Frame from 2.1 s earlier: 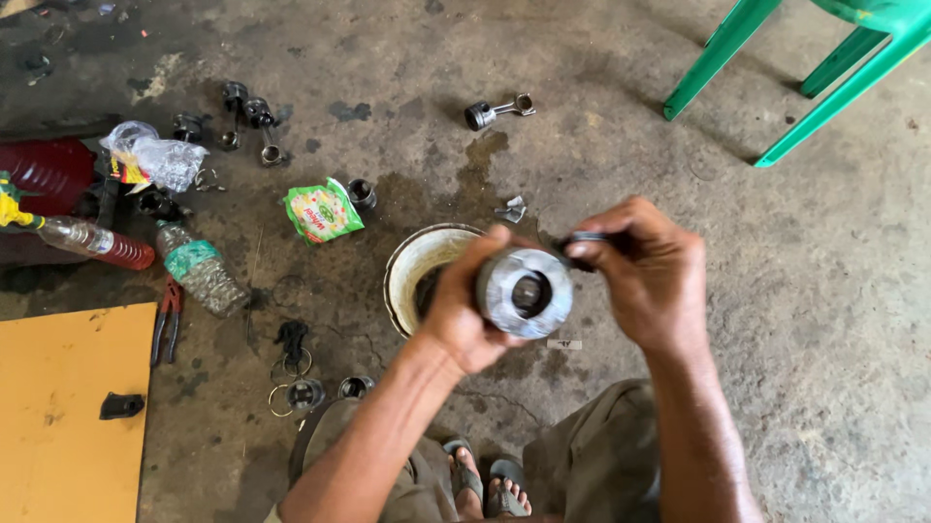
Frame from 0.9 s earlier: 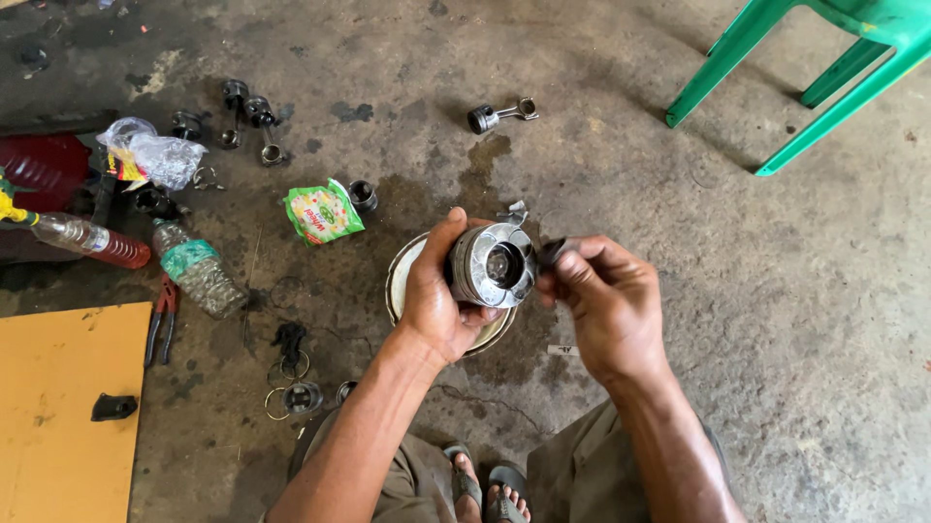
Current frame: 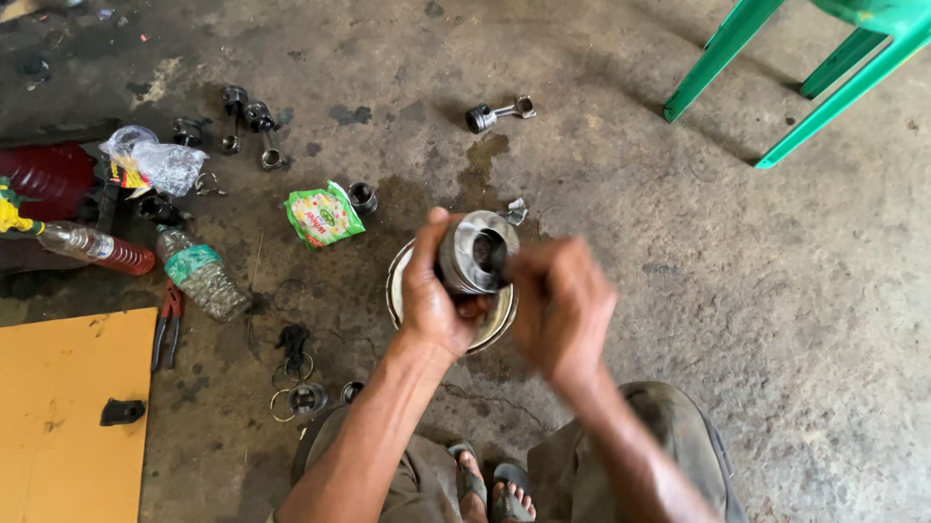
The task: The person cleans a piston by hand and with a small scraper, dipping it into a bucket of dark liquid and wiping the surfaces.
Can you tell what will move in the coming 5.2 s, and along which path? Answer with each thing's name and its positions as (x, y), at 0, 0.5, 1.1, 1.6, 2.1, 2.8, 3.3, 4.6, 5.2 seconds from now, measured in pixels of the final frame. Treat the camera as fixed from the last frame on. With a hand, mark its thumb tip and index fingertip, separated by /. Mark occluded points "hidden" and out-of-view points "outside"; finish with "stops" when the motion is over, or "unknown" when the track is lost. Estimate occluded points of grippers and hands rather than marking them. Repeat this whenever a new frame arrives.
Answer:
grooved metal piston: (477, 253) (491, 259) (471, 243) (472, 236) (497, 264) (494, 261) (499, 263) (499, 296) (497, 294)
small dark scraper: (502, 269) (520, 257) (503, 269) (516, 249) (507, 229) (520, 214) hidden hidden (496, 293)
left hand: (438, 210)/(476, 224) (448, 219)/(490, 235) (427, 201)/(465, 218) (419, 209)/(460, 212) (459, 226)/(491, 233) (453, 232)/(487, 230) (460, 227)/(494, 226) (453, 271)/(495, 249) (454, 273)/(497, 252)
right hand: (528, 254)/(520, 264) (542, 240)/(547, 249) (518, 268)/(525, 265) (529, 253)/(534, 255) (527, 236)/(532, 231) (531, 216)/(545, 220) (542, 220)/(553, 230) (538, 282)/(537, 288) (502, 308)/(511, 310)

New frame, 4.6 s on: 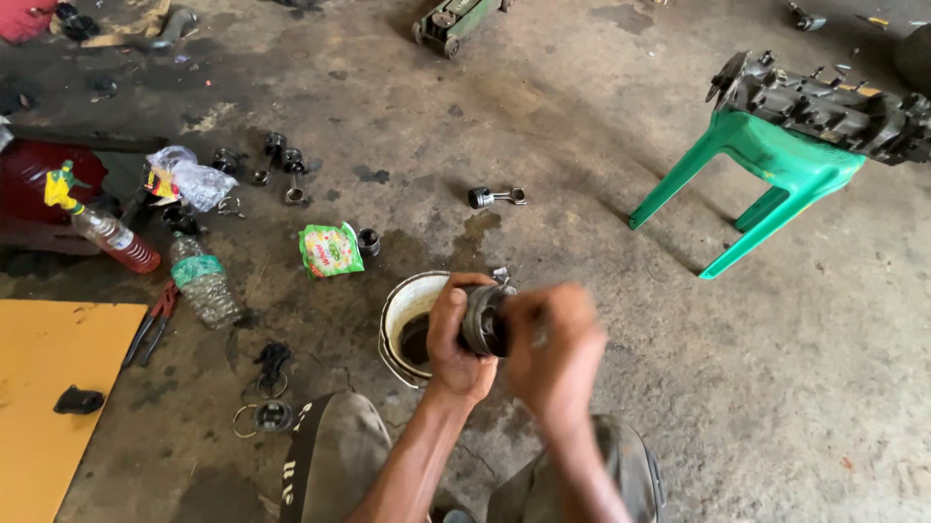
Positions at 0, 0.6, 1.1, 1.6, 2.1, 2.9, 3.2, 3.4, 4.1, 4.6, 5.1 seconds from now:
grooved metal piston: (486, 320) (482, 324) (472, 324) (471, 322) (478, 313) (466, 350) (463, 358) (461, 329) (421, 280) (445, 247) (460, 244)
small dark scraper: hidden (489, 308) (479, 319) (470, 328) (462, 338) (474, 316) (489, 347) hidden hidden hidden hidden
left hand: (454, 292)/(487, 284) (450, 300)/(486, 291) (443, 304)/(473, 293) (438, 300)/(474, 289) (436, 291)/(468, 285) (447, 351)/(448, 350) (468, 357)/(452, 348) (471, 342)/(449, 324) (424, 291)/(423, 282) (437, 245)/(432, 243) (466, 254)/(454, 217)
right hand: (520, 306)/(521, 307) (491, 321)/(499, 322) (490, 317)/(500, 323) (494, 293)/(504, 292) (480, 339)/(476, 329) (476, 318)/(482, 312) (496, 350)/(496, 348) (473, 381)/(474, 380) (433, 336)/(429, 331) (476, 252)/(460, 253) (480, 254)/(472, 234)

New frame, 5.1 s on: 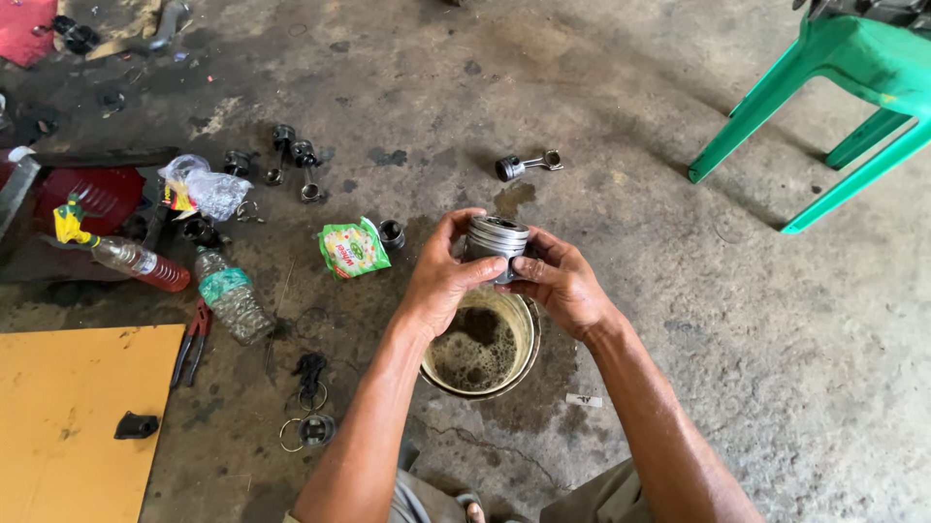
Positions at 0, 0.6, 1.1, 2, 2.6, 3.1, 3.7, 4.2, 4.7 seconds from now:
grooved metal piston: (495, 247) (495, 248) (500, 246) (509, 275) (505, 271) (509, 252) (503, 245) (494, 248) (468, 257)
thin pale grey sandpaper strip: (583, 400) (583, 400) (583, 400) (583, 400) (583, 400) hidden hidden hidden (539, 251)
left hand: (501, 262)/(484, 214) (505, 260)/(488, 211) (510, 270)/(490, 207) (504, 259)/(513, 260) (500, 253)/(509, 256) (500, 247)/(509, 224) (499, 239)/(499, 217) (478, 231)/(492, 215) (451, 242)/(456, 222)
right hand: (519, 257)/(508, 230) (521, 252)/(506, 231) (525, 258)/(513, 226) (539, 325)/(540, 319) (559, 342)/(553, 332) (566, 416)/(567, 398) (606, 336)/(639, 334) (450, 359)/(440, 335) (539, 258)/(532, 264)

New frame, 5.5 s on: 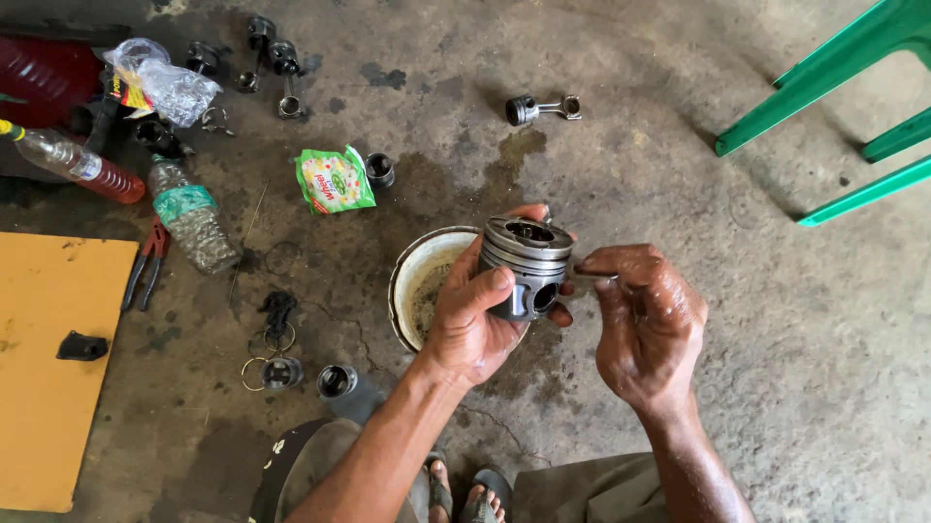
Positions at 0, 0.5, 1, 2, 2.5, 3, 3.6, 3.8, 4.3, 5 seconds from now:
grooved metal piston: (524, 267) (536, 276) (537, 278) (551, 279) (553, 280) (562, 284) (552, 283) (553, 279) (554, 280) (543, 284)
thin pale grey sandpaper strip: (594, 276) (586, 291) (588, 290) (592, 298) (593, 297) (595, 302) hidden hidden hidden hidden
left hand: (506, 274)/(540, 209) (533, 294)/(542, 217) (552, 300)/(541, 222) (587, 309)/(530, 218) (591, 304)/(518, 217) (579, 307)/(527, 223) (585, 309)/(538, 222) (587, 312)/(536, 220) (589, 307)/(535, 219) (579, 308)/(534, 229)
right hand: (605, 274)/(598, 268) (605, 278)/(594, 272) (608, 274)/(600, 273) (617, 281)/(605, 278) (603, 288)/(603, 282) (601, 283)/(603, 288) (632, 278)/(629, 284) (640, 279)/(644, 284) (602, 287)/(607, 286) (601, 298)/(588, 286)

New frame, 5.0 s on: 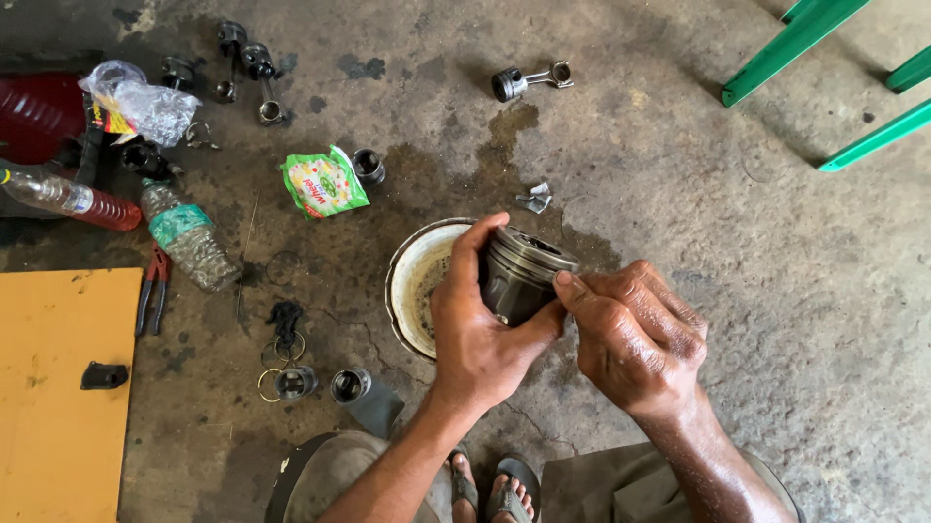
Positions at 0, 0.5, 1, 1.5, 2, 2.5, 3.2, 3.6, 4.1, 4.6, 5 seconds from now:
grooved metal piston: (524, 276) (521, 282) (505, 287) (514, 288) (526, 288) (544, 289) (525, 285) (502, 283) (499, 287) (534, 280) (541, 284)
thin pale grey sandpaper strip: hidden hidden hidden (600, 291) (594, 296) (582, 290) (581, 286) (575, 277) (594, 270) (663, 240) (633, 273)
left hand: (565, 300)/(510, 217) (548, 310)/(519, 226) (470, 292)/(533, 231) (465, 295)/(550, 234) (478, 279)/(556, 259) (531, 288)/(551, 249) (463, 257)/(562, 277) (439, 252)/(560, 257) (426, 259)/(558, 253) (536, 297)/(529, 231) (566, 315)/(526, 232)
right hand: (586, 289)/(566, 280) (588, 290)/(575, 297) (604, 282)/(596, 297) (620, 298)/(630, 294) (599, 292)/(620, 287) (591, 283)/(595, 291) (596, 277)/(608, 287) (590, 274)/(606, 282) (598, 273)/(619, 268) (646, 251)/(670, 246) (680, 262)/(708, 253)

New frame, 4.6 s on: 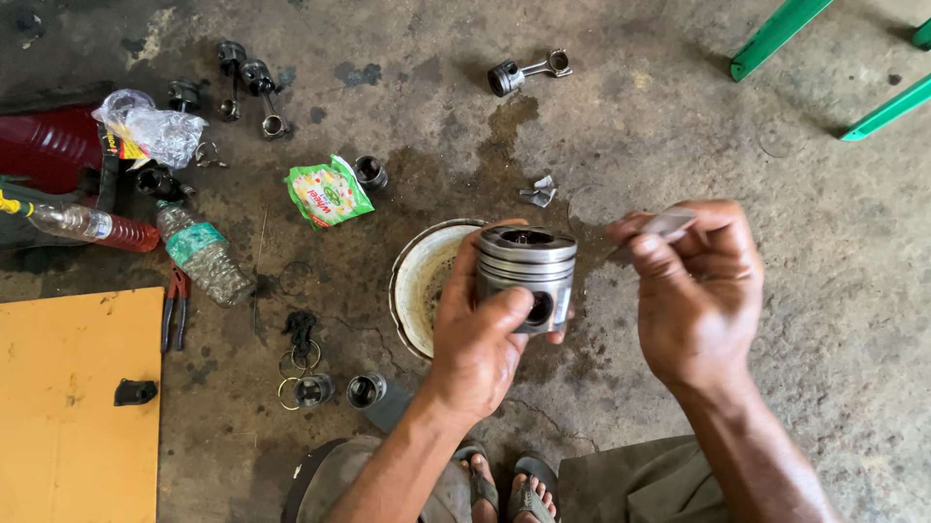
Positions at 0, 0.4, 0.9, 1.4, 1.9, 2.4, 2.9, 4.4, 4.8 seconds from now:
grooved metal piston: (525, 278) (534, 281) (538, 287) (545, 293) (534, 290) (539, 294) (532, 289) stops
thin pale grey sandpaper strip: (658, 228) (627, 265) (617, 258) (597, 274) (595, 286) hidden hidden (564, 298) (569, 289)
left hand: (525, 295)/(521, 227) (559, 312)/(517, 228) (554, 313)/(522, 240) (562, 303)/(539, 234) (546, 301)/(532, 237) (589, 317)/(517, 235) (584, 311)/(492, 232) (579, 317)/(496, 234) (579, 306)/(494, 227)
right hand: (642, 241)/(665, 234) (674, 251)/(704, 240) (655, 263)/(691, 254) (645, 270)/(679, 269) (644, 299)/(650, 289) (616, 299)/(613, 306) (599, 294)/(589, 309) (626, 301)/(632, 300) (620, 287)/(625, 295)

